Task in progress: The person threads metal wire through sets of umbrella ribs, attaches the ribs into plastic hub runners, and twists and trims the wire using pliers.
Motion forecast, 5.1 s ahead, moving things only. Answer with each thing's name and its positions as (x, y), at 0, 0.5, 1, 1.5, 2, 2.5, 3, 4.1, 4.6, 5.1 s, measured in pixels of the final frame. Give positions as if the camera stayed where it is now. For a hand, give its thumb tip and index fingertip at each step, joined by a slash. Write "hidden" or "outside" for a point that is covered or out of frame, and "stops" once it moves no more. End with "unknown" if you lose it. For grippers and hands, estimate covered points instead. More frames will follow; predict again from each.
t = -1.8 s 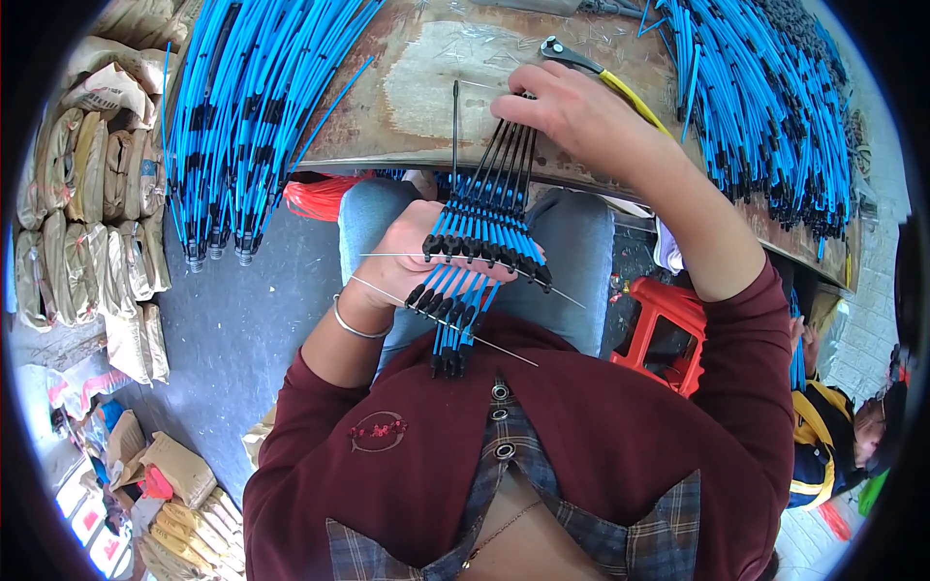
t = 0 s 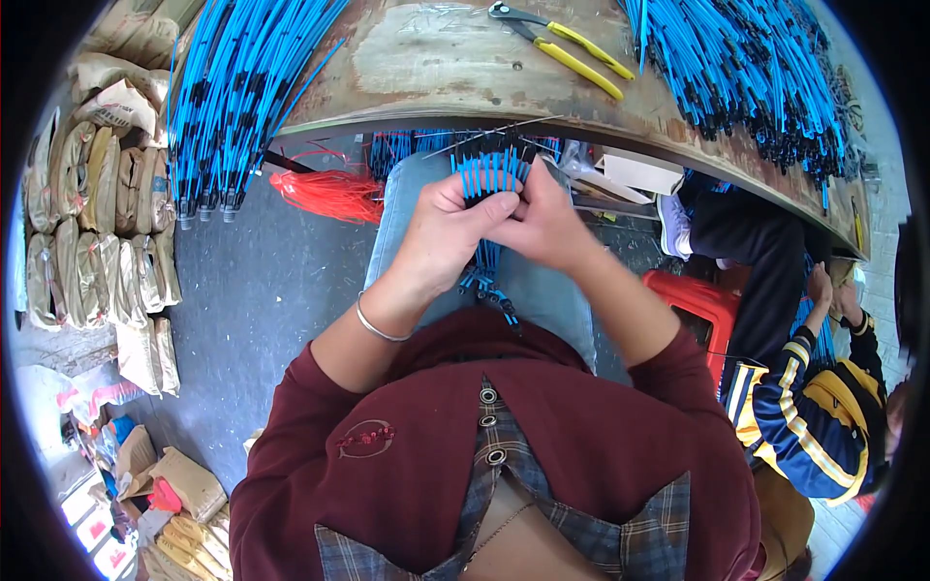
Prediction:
bundle of blue and black umbrella ribs threaded on wire: (490, 196) (478, 194) (463, 187) (470, 172) (468, 180) (461, 183) (464, 184) (453, 180) (447, 190) (439, 200)
gray plastic hub runner: hidden hidden hidden hidden outside (399, 113) (407, 116) (401, 114) (398, 127) (390, 138)
left hand: (509, 208)/(518, 196) (454, 188)/(438, 157) (417, 165)/(421, 154) outside outside (381, 110)/(396, 85) (382, 113)/(399, 80) (417, 145)/(395, 92) (401, 157)/(389, 111) (390, 166)/(383, 115)
right hand: (476, 232)/(484, 167) (455, 202)/(492, 158) (442, 195)/(469, 163) (451, 183)/(477, 151) (451, 186)/(478, 155) (444, 184)/(466, 154) (443, 187)/(477, 151) (433, 182)/(460, 148) (433, 179)/(454, 153) (424, 177)/(442, 163)

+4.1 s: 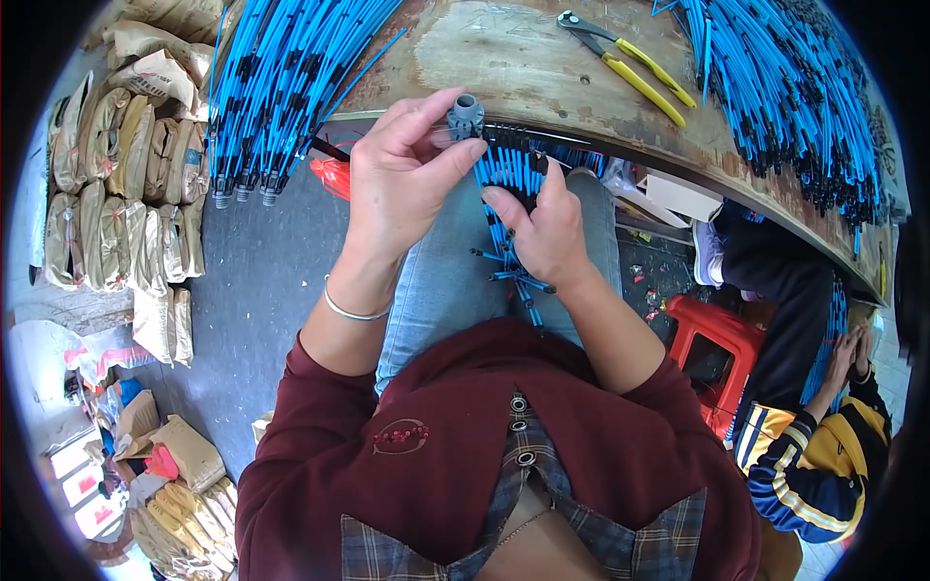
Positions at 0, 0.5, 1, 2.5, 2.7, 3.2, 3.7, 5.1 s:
bundle of blue and black umbrella ribs threaded on wire: (509, 192) (502, 202) (496, 212) (490, 223) (481, 227) (463, 228) (463, 254) (429, 268)
gray plastic hub runner: (465, 118) (461, 132) (453, 142) (456, 140) (442, 150) (416, 161) (408, 202) (366, 224)
left hand: (479, 153)/(460, 93) (462, 163)/(453, 113) (450, 172)/(447, 117) (475, 165)/(449, 129) (462, 174)/(435, 136) (426, 189)/(420, 150) (433, 216)/(433, 176) (421, 215)/(416, 208)
right hand: (489, 192)/(518, 159) (490, 189)/(512, 164) (482, 186)/(500, 173) (477, 183)/(479, 169) (479, 200)/(488, 181) (459, 199)/(477, 196) (454, 224)/(472, 224) (432, 247)/(428, 230)

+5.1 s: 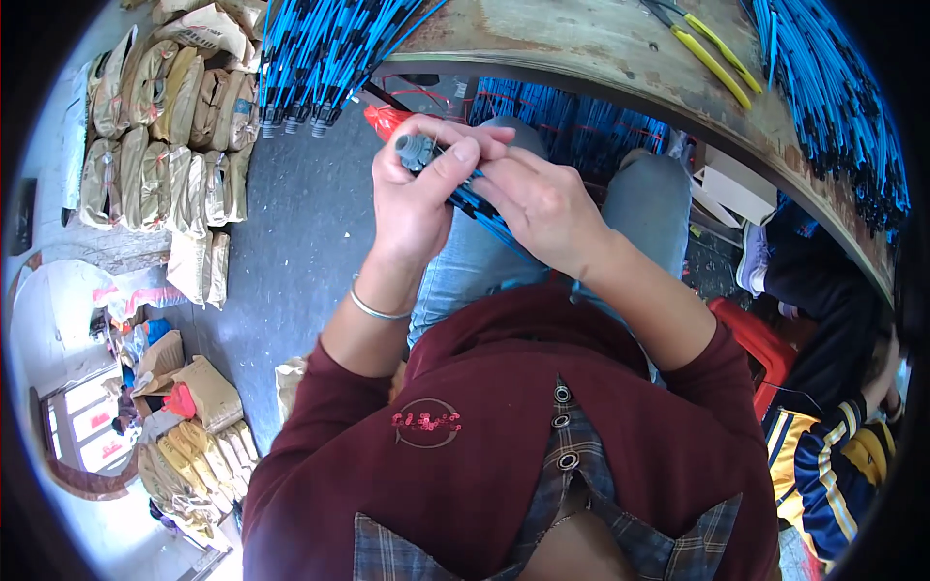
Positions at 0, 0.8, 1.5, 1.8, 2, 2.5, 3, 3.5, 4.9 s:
bundle of blue and black umbrella ribs threaded on wire: (480, 208) (509, 210) (518, 226) (514, 226) (515, 222) (557, 217) (552, 217) (544, 227) (612, 288)
gray plastic hub runner: (417, 153) (441, 167) (462, 172) (452, 171) (451, 166) (500, 160) (522, 144) (517, 143) (546, 210)
yellow-handled pliers: (693, 35) (693, 35) (693, 35) (693, 35) (693, 35) (693, 35) (706, 11) (653, 156) (655, 271)
left hand: (477, 148)/(473, 142) (504, 171)/(499, 160) (521, 179)/(514, 165) (509, 175)/(504, 162) (509, 170)/(502, 160) (560, 174)/(547, 168) (575, 172)/(570, 148) (587, 208)/(561, 147) (586, 284)/(605, 213)
right hand: (484, 189)/(482, 171) (553, 147)/(540, 133) (535, 188)/(532, 180) (528, 183)/(527, 179) (541, 176)/(534, 173) (555, 111)/(545, 64) (690, 14)/outside (672, 155)/(643, 115) (694, 340)/(644, 267)

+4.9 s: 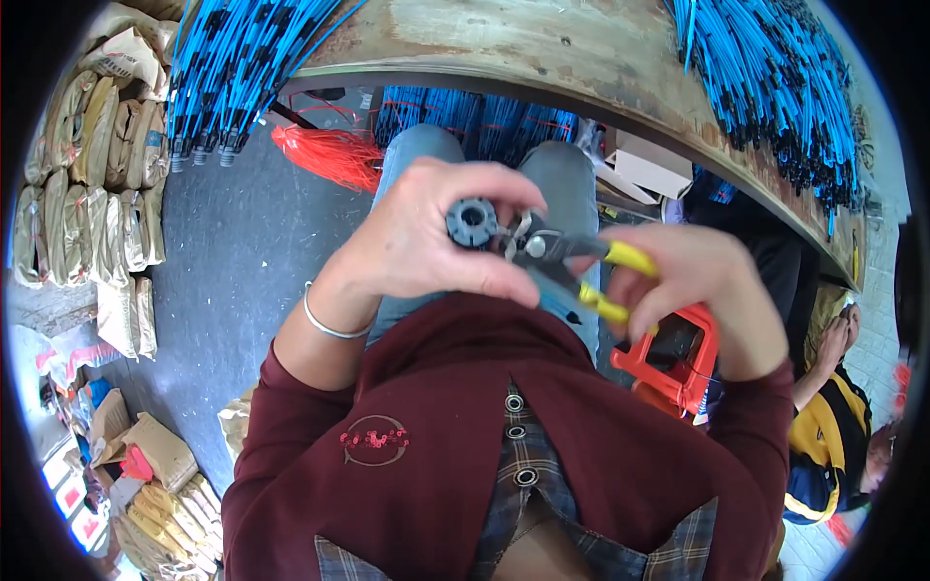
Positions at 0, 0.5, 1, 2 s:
bundle of blue and black umbrella ribs threaded on wire: (545, 290) (511, 289) (510, 289) (512, 264)
gray plastic hub runner: (471, 222) (479, 249) (475, 220) (495, 190)
yellow-handled pliers: (584, 266) (589, 299) (579, 279) (597, 227)
left hand: (518, 290)/(531, 219) (513, 306)/(527, 237) (519, 291)/(526, 221) (547, 255)/(533, 199)
right hand: (632, 327)/(573, 264) (651, 374)/(588, 317) (627, 345)/(588, 289) (651, 271)/(604, 185)

